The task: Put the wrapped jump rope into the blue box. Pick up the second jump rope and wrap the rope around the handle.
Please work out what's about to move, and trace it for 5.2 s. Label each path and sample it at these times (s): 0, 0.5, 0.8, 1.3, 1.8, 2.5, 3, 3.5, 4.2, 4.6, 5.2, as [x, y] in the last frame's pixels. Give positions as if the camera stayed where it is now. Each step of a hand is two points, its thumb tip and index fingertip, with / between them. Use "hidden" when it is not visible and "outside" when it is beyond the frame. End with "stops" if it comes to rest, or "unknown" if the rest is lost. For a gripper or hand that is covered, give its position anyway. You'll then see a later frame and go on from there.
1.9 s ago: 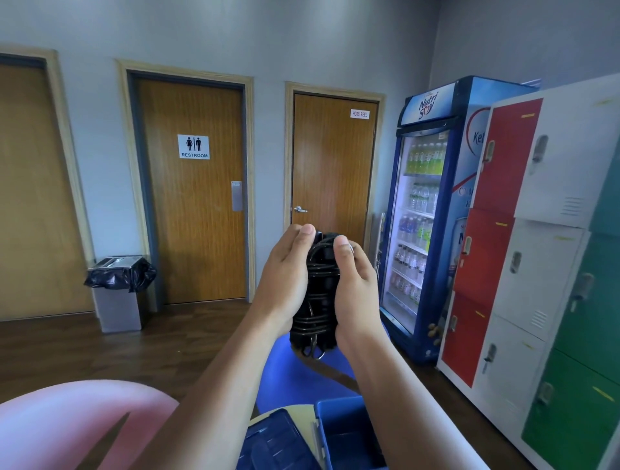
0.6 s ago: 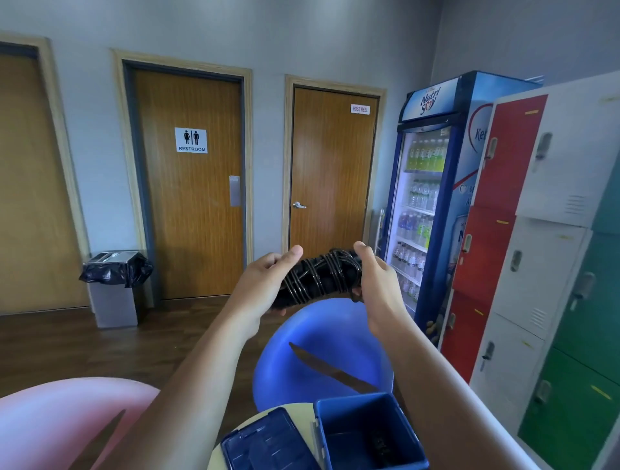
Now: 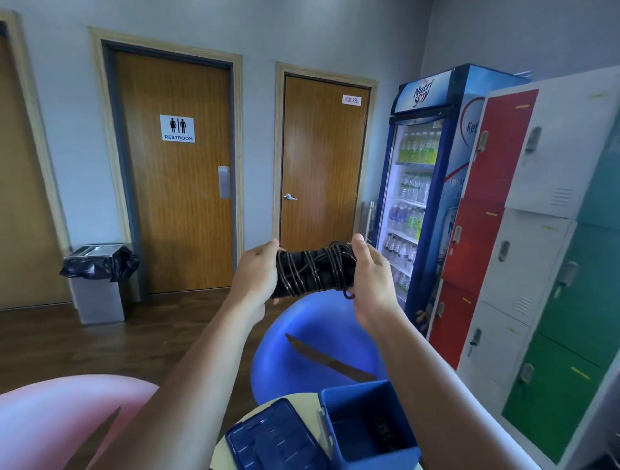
wrapped black jump rope: [315, 270] [318, 287] [342, 305] [358, 350] [367, 425] [368, 442] [361, 437] stops
left hand: [277, 239]/[290, 262] [284, 273]/[291, 279] [314, 305]/[317, 300] [357, 345]/[342, 345] [368, 412]/[354, 413] [369, 428]/[352, 428] [359, 417]/[349, 416] [275, 462]/[273, 464] outside outside outside
right hand: [357, 233]/[342, 257] [366, 273]/[350, 291] [379, 298]/[363, 303] [379, 352]/[379, 365] [406, 401]/[404, 396] [408, 402]/[403, 395] [391, 397]/[388, 400] [319, 464]/outside outside outside outside

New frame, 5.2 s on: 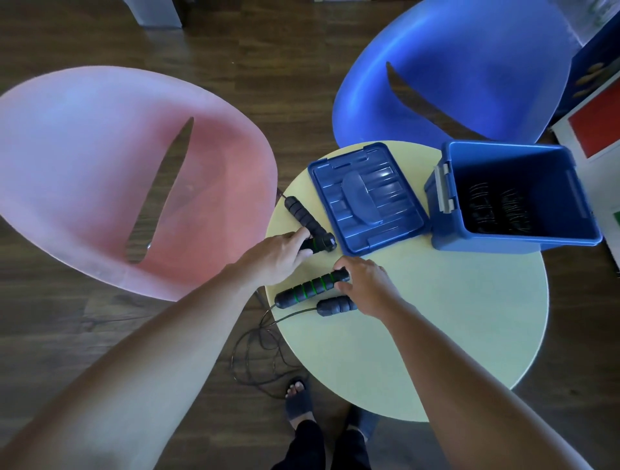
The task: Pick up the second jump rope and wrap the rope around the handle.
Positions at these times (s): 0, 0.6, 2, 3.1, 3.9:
jump rope with green-striped handles: [310, 287] [293, 199] hidden hidden hidden
left hand: [309, 250]/[302, 240] [295, 227]/[287, 200] unknown
right hand: [338, 280]/[336, 266] [317, 200]/[319, 186] unknown

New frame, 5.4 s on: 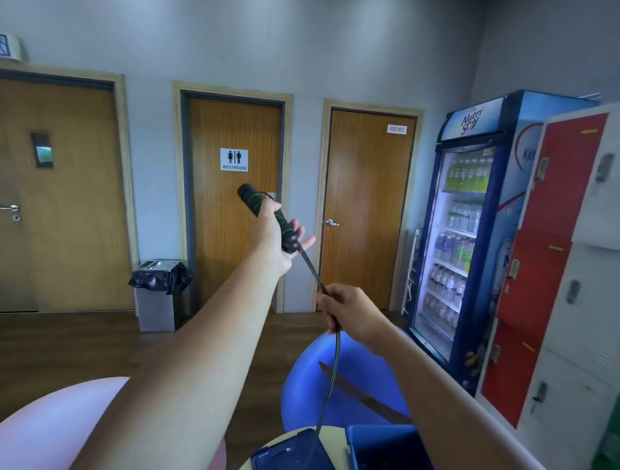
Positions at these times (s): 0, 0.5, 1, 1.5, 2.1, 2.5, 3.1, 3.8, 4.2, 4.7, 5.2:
jump rope with green-striped handles: [274, 219] [300, 251] [303, 239] [286, 208] [273, 243] [275, 260] [305, 251] [334, 250] [327, 272] [355, 322] [368, 298]
left hand: [285, 204]/[290, 215] [307, 263]/[290, 247] [302, 242]/[308, 243] [292, 192]/[297, 212] [279, 256]/[260, 243] [285, 255]/[281, 258] [309, 243]/[315, 252] [346, 240]/[354, 260] [337, 277]/[324, 275] [351, 337]/[355, 299] [353, 301]/[362, 300]
right hand: [318, 297]/[316, 306] [352, 275]/[349, 275] [356, 220]/[357, 231] [357, 258]/[358, 270] [365, 254]/[355, 258] [361, 264]/[357, 267] [332, 268]/[342, 242] [375, 284]/[379, 293] [369, 313]/[374, 330] [377, 304]/[386, 308] [378, 303]/[375, 316]

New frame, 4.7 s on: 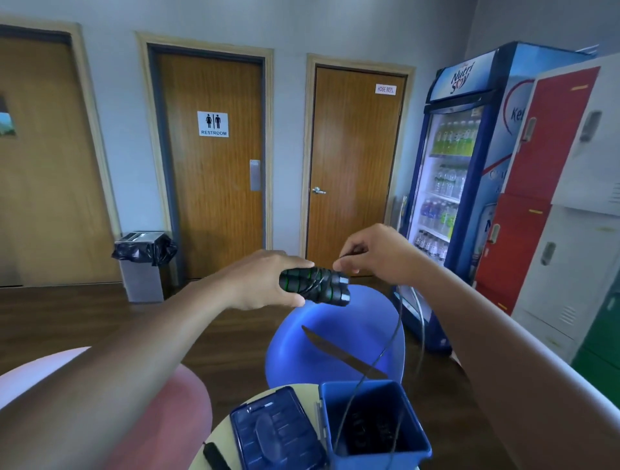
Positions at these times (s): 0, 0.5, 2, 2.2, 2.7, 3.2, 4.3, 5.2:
jump rope with green-striped handles: [310, 284] [318, 259] [330, 256] [319, 219] [285, 209] [310, 254] [307, 236] [325, 258]
left hand: [306, 299]/[314, 261] [296, 261]/[313, 261] [304, 261]/[318, 247] [299, 226]/[305, 207] [283, 217]/[275, 201] [298, 240]/[300, 232] [312, 235]/[295, 216] [300, 226]/[302, 225]
right hand: [332, 266]/[341, 269] [331, 264]/[327, 277] [329, 245]/[329, 254] [325, 240]/[319, 248] [308, 255]/[307, 266] [325, 222]/[334, 234] [314, 262]/[322, 277] [309, 225]/[304, 249]

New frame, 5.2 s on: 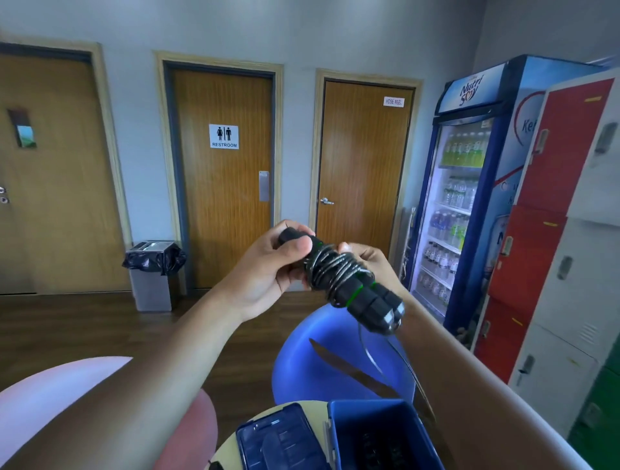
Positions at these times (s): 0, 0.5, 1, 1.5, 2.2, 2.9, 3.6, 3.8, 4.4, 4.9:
jump rope with green-striped handles: [338, 277] [305, 238] [322, 286] [308, 281] [303, 271] [294, 259] [288, 259] [305, 265] [315, 275] [314, 282]
left hand: [314, 246]/[315, 243] [307, 230]/[277, 221] [319, 270]/[307, 249] [305, 242]/[299, 258] [302, 249]/[319, 261] [316, 264]/[304, 234] [284, 245]/[314, 242] [311, 243]/[340, 249] [318, 256]/[327, 223] [314, 260]/[326, 233]
right hand: [323, 243]/[316, 266] [310, 286]/[303, 299] [328, 258]/[329, 264] [320, 261]/[323, 274] [329, 256]/[331, 259] [325, 251]/[316, 238] [338, 263]/[347, 277] [348, 241]/[337, 259] [362, 227]/[373, 255] [363, 229]/[367, 254]

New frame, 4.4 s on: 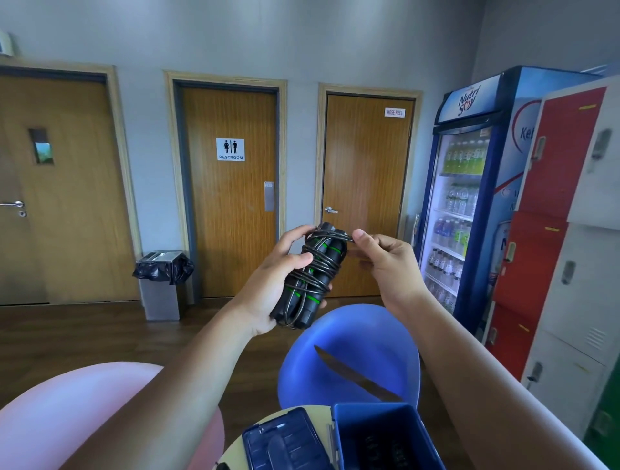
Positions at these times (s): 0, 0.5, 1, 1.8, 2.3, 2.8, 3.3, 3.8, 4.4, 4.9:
jump rope with green-striped handles: [312, 276] [311, 282] [311, 284] [293, 270] [299, 266] [295, 267] [303, 260] [306, 271] [283, 278] [287, 271]
left hand: [314, 258]/[322, 229] [311, 262]/[321, 238] [323, 270]/[317, 245] [311, 279]/[309, 245] [315, 261]/[319, 227] [292, 252]/[310, 207] [296, 244]/[314, 213] [312, 234]/[321, 218] [300, 215]/[309, 233] [296, 226]/[298, 237]
right hand: [354, 232]/[365, 257] [356, 234]/[359, 256] [339, 254]/[353, 278] [324, 253]/[318, 262] [338, 222]/[333, 236] [328, 220]/[334, 237] [338, 208]/[341, 221] [331, 221]/[333, 226] [312, 228]/[324, 241] [312, 225]/[327, 239]

